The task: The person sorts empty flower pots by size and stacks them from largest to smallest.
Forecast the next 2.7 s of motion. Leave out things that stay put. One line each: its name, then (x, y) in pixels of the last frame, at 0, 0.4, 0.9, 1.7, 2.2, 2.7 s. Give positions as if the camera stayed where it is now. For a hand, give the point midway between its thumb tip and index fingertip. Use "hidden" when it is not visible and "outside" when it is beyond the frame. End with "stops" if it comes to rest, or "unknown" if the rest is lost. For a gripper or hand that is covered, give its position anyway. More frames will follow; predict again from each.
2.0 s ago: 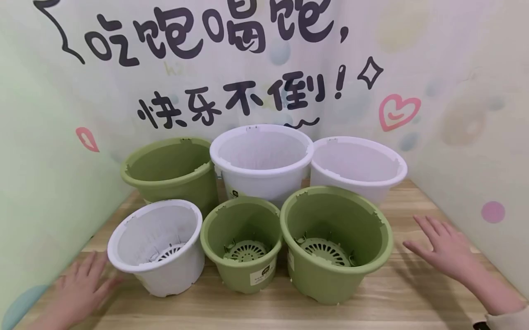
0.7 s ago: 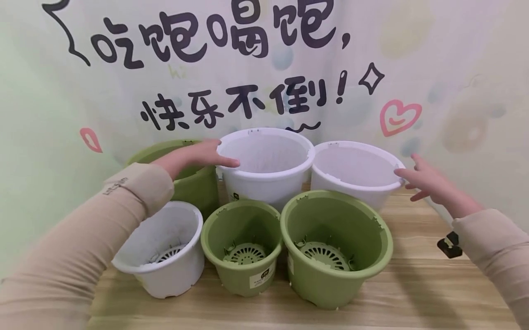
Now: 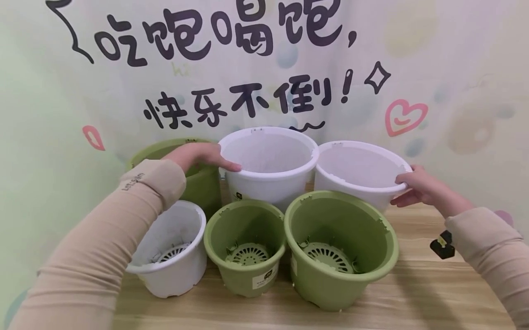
large white flower pot: (362, 175) (364, 176) (374, 168) (371, 129) (368, 97) hidden
right hand: (394, 178) (397, 181) (412, 165) unknown

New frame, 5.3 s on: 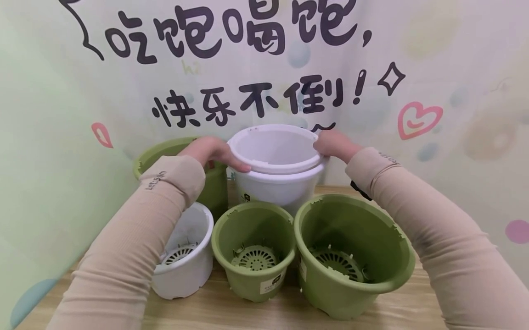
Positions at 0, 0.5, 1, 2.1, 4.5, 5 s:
large green flower pot: (212, 185) (212, 185) (212, 185) hidden hidden (173, 90)

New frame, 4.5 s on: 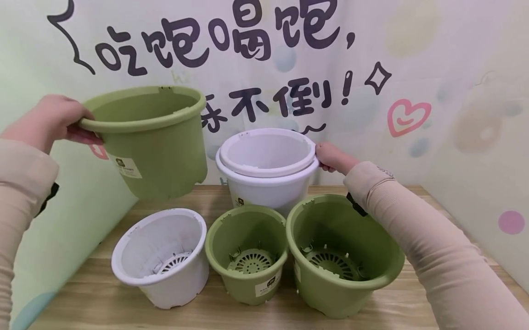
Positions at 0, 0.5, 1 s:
large green flower pot: hidden (159, 101) (208, 85)

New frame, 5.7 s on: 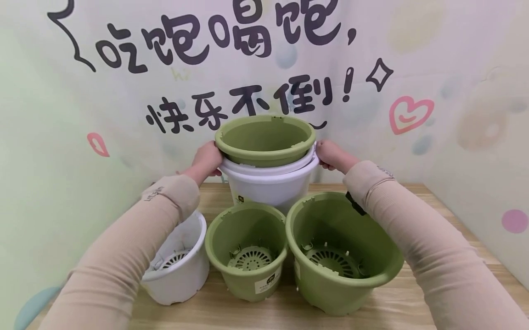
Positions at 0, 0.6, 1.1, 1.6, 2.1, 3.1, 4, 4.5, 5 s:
medium green flower pot: (341, 253) (341, 253) (341, 253) (341, 253) (343, 254) (374, 205) (387, 120) hidden hidden
right hand: (316, 150) (321, 160) (351, 198) (358, 208) (360, 208) (407, 170) (430, 82) unknown

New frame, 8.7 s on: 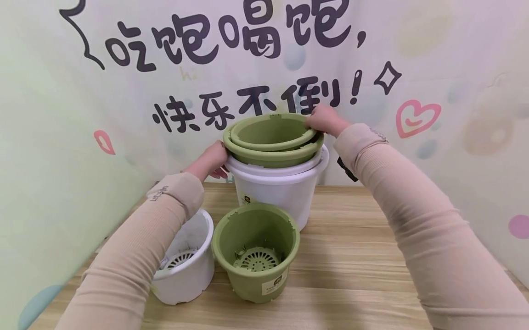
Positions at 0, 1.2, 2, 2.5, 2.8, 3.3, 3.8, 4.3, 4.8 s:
left hand: (228, 149) (228, 148) (228, 148) (228, 149) (228, 148) (206, 178) (157, 215) (143, 228) (142, 229)
right hand: (311, 127) (312, 129) (309, 132) (324, 140) (319, 148) stops

